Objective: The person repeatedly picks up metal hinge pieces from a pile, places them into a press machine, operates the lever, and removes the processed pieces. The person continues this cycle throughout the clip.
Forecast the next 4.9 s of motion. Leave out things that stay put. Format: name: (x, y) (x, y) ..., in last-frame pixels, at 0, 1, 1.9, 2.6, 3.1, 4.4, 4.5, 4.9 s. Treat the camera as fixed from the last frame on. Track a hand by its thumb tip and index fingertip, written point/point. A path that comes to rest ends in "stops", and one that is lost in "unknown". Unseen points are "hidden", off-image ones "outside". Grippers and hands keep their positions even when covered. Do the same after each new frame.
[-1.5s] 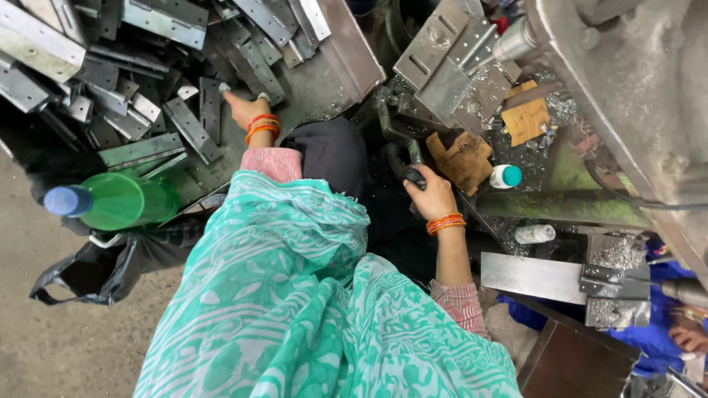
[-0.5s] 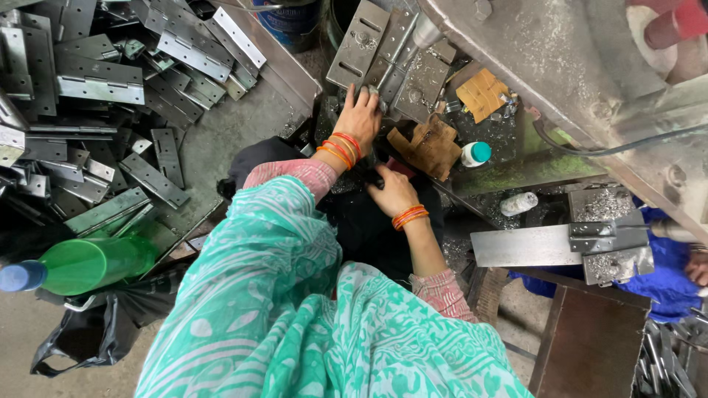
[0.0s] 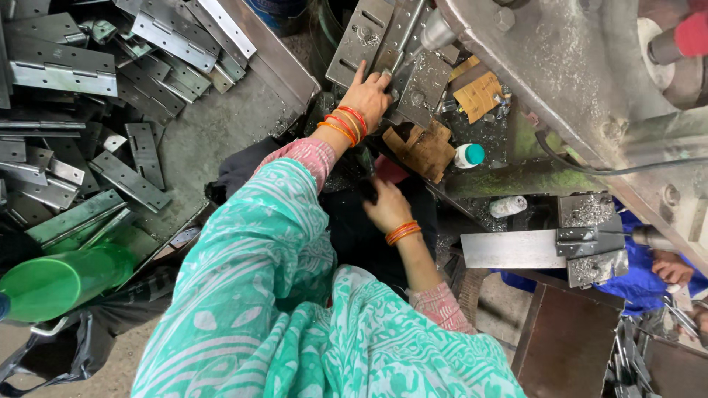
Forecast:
machine lever with black grip: (368, 191) (361, 200) (363, 197) (360, 202) (369, 186) (389, 199) (389, 199) (374, 191)
steel butt hinge: (398, 61) (399, 53) (402, 36) (411, 38) (383, 78) (392, 93) (386, 81) (396, 73)
left hand: (377, 114)/(383, 103) (382, 92)/(378, 85) (390, 81)/(384, 73) (396, 71)/(390, 63) (373, 117)/(367, 111) (379, 97)/(376, 73) (377, 116)/(374, 91) (374, 106)/(379, 94)
right hand: (365, 204)/(372, 179) (355, 210)/(359, 191) (357, 204)/(361, 181) (353, 211)/(356, 190) (362, 196)/(367, 175) (391, 134)/(395, 122) (383, 130)/(385, 113) (368, 198)/(376, 176)

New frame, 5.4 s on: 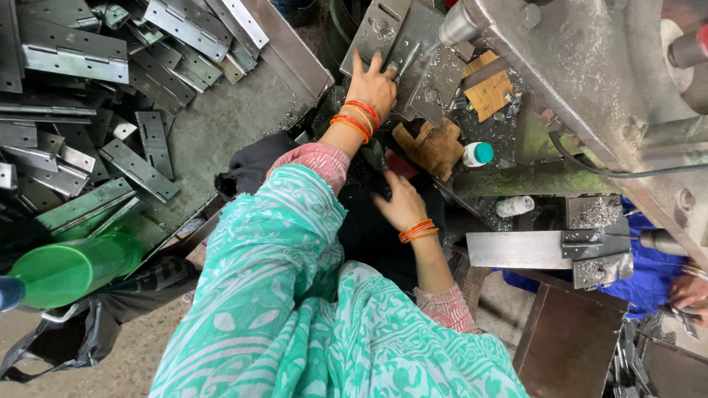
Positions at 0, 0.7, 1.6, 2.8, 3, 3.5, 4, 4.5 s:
machine lever with black grip: (381, 186) (384, 181) (379, 188) (375, 173) (374, 173) (372, 178) (381, 182) (379, 187)
steel butt hinge: (406, 62) (413, 48) (422, 28) (414, 25) (414, 25) (414, 25) (414, 25) hidden
steel butt hinge: hidden hidden hidden hidden (222, 53) (213, 54) (399, 84) (405, 71)
left hand: (389, 99)/(386, 88) (395, 81)/(392, 76) (408, 68)/(399, 60) (197, 39)/(186, 26) (200, 46)/(176, 32) (230, 91)/(232, 73) (392, 131)/(395, 121) (384, 100)/(383, 94)
right hand: (375, 197)/(382, 172) (377, 192)/(384, 172) (374, 198)/(381, 176) (368, 181)/(372, 161) (366, 181)/(370, 161) (366, 185)/(370, 167) (374, 188)/(379, 167) (375, 201)/(383, 177)

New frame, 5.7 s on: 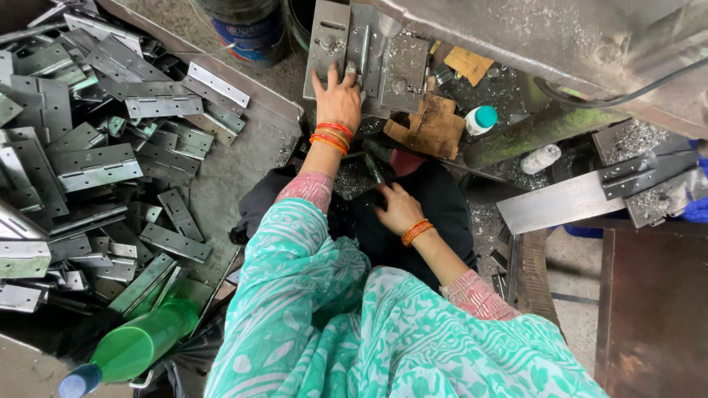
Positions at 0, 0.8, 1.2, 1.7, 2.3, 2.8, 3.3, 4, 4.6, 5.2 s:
machine lever with black grip: (378, 198) (371, 202) (367, 205) (368, 179) (361, 201) (368, 185) (384, 198) (384, 198) (370, 202) (370, 187)
steel butt hinge: (363, 57) (360, 55) (358, 42) (359, 33) (361, 25) (353, 79) (373, 102) (359, 91) (358, 74) (354, 60)
left hand: (356, 94)/(354, 87) (355, 95)/(353, 86) (357, 81)/(354, 74) (355, 79)/(350, 72) (357, 66)/(349, 63) (352, 120)/(346, 116) (345, 105)/(344, 93) (349, 94)/(342, 75) (347, 113)/(349, 94) (350, 96)/(349, 93)
right hand: (376, 208)/(376, 185) (371, 211)/(372, 186) (368, 213)/(366, 191) (371, 192)/(373, 169) (364, 212)/(362, 190) (369, 194)/(369, 173) (373, 169)/(378, 147) (375, 127)/(375, 104) (371, 212)/(370, 184) (375, 202)/(375, 176)

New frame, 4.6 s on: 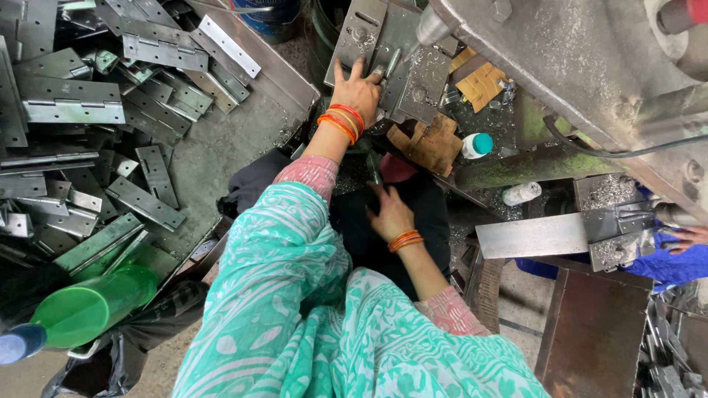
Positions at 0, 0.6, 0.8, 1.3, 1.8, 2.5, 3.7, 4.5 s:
machine lever with black grip: (373, 200) (377, 186) (366, 205) (379, 185) (373, 196) (366, 202) (363, 173) (378, 179)
steel butt hinge: (388, 73) (388, 58) (389, 51) (396, 46) (401, 39) (403, 24) (394, 23) (394, 23)
left hand: (368, 108)/(373, 90) (375, 91)/(373, 89) (377, 89)/(376, 83) (385, 81)/(382, 75) (389, 85)/(382, 81) (390, 66)/(385, 61) (149, 38)/(130, 37) (369, 127)/(382, 111)
right hand: (367, 211)/(373, 183) (374, 202)/(380, 177) (360, 213)/(363, 190) (377, 198)/(385, 174) (370, 204)/(376, 179) (365, 212)/(367, 190) (364, 181)/(367, 161) (370, 186)/(375, 166)

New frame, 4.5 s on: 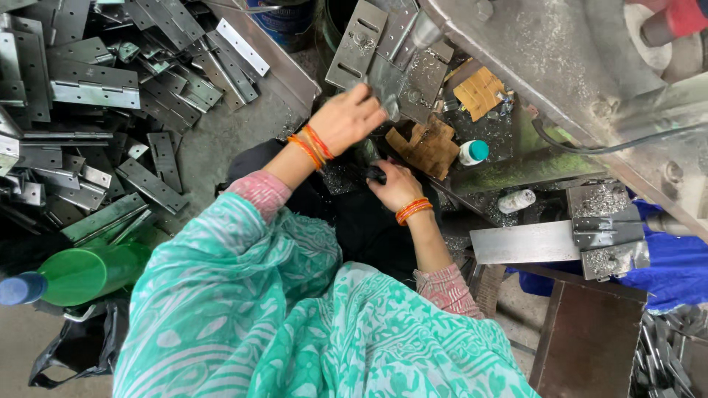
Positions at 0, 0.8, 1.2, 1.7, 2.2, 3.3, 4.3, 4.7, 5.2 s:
machine lever with black grip: (375, 174) (369, 191) (365, 198) (360, 203) (376, 174) (363, 198) (368, 182) (391, 191) (391, 191)
steel butt hinge: (383, 88) (388, 75) (393, 73) (392, 61) (401, 50) (412, 41) (379, 85) (394, 100) (416, 91)
left hand: (368, 124)/(381, 110) (372, 103)/(373, 94) (377, 103)/(373, 97) (380, 94)/(377, 87) (388, 84)/(386, 80) (396, 69)/(391, 65) (370, 118)/(364, 111) (370, 89)/(370, 78) (377, 81)/(382, 57)
right hand: (368, 183)/(374, 166) (366, 203)/(373, 178) (360, 206)/(363, 186) (356, 212)/(360, 191) (376, 184)/(383, 166) (359, 208)/(362, 187) (362, 189)/(370, 168) (401, 140)/(417, 118) (433, 116)/(444, 108)

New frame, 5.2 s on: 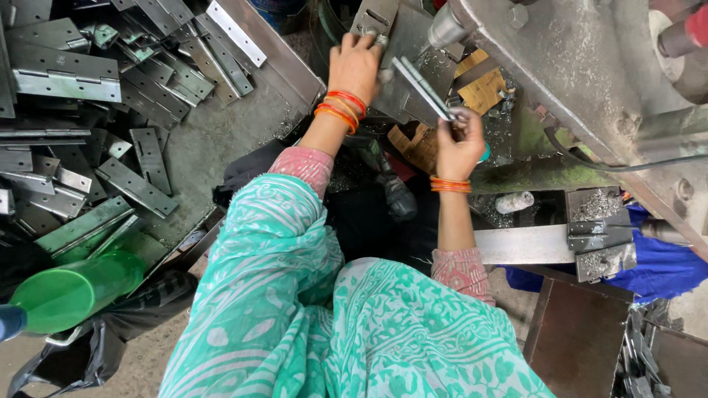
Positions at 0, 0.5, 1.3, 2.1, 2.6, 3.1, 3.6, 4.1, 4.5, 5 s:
machine lever with black grip: (398, 198) (398, 198) (367, 199) (374, 185) (362, 206) (363, 205) (373, 186) (360, 201) (370, 182) (372, 177)
steel butt hinge: (423, 88) (385, 73) (392, 67) (394, 55) (397, 56) (403, 42) (401, 39) (404, 27) stops
steel butt hinge: (219, 64) (219, 64) (219, 64) (219, 64) (219, 64) (219, 64) (219, 64) (219, 64) (202, 59) (219, 83)
left hand: (379, 75)/(385, 48) (370, 115)/(371, 90) (375, 100)/(372, 92) (379, 94)/(376, 87) (382, 90)/(379, 84) (388, 82)/(386, 77) (389, 79)/(380, 76) (391, 69)/(384, 51) (252, 82)/(238, 74) (253, 119)/(245, 112)
right hand: (439, 117)/(451, 109) (388, 136)/(387, 120) (362, 205)/(366, 177) (370, 196)/(376, 172) (358, 211)/(361, 190) (356, 213)/(359, 192) (370, 196)/(377, 174) (357, 206)/(360, 184) (365, 188)/(370, 169) (366, 184)/(370, 166)

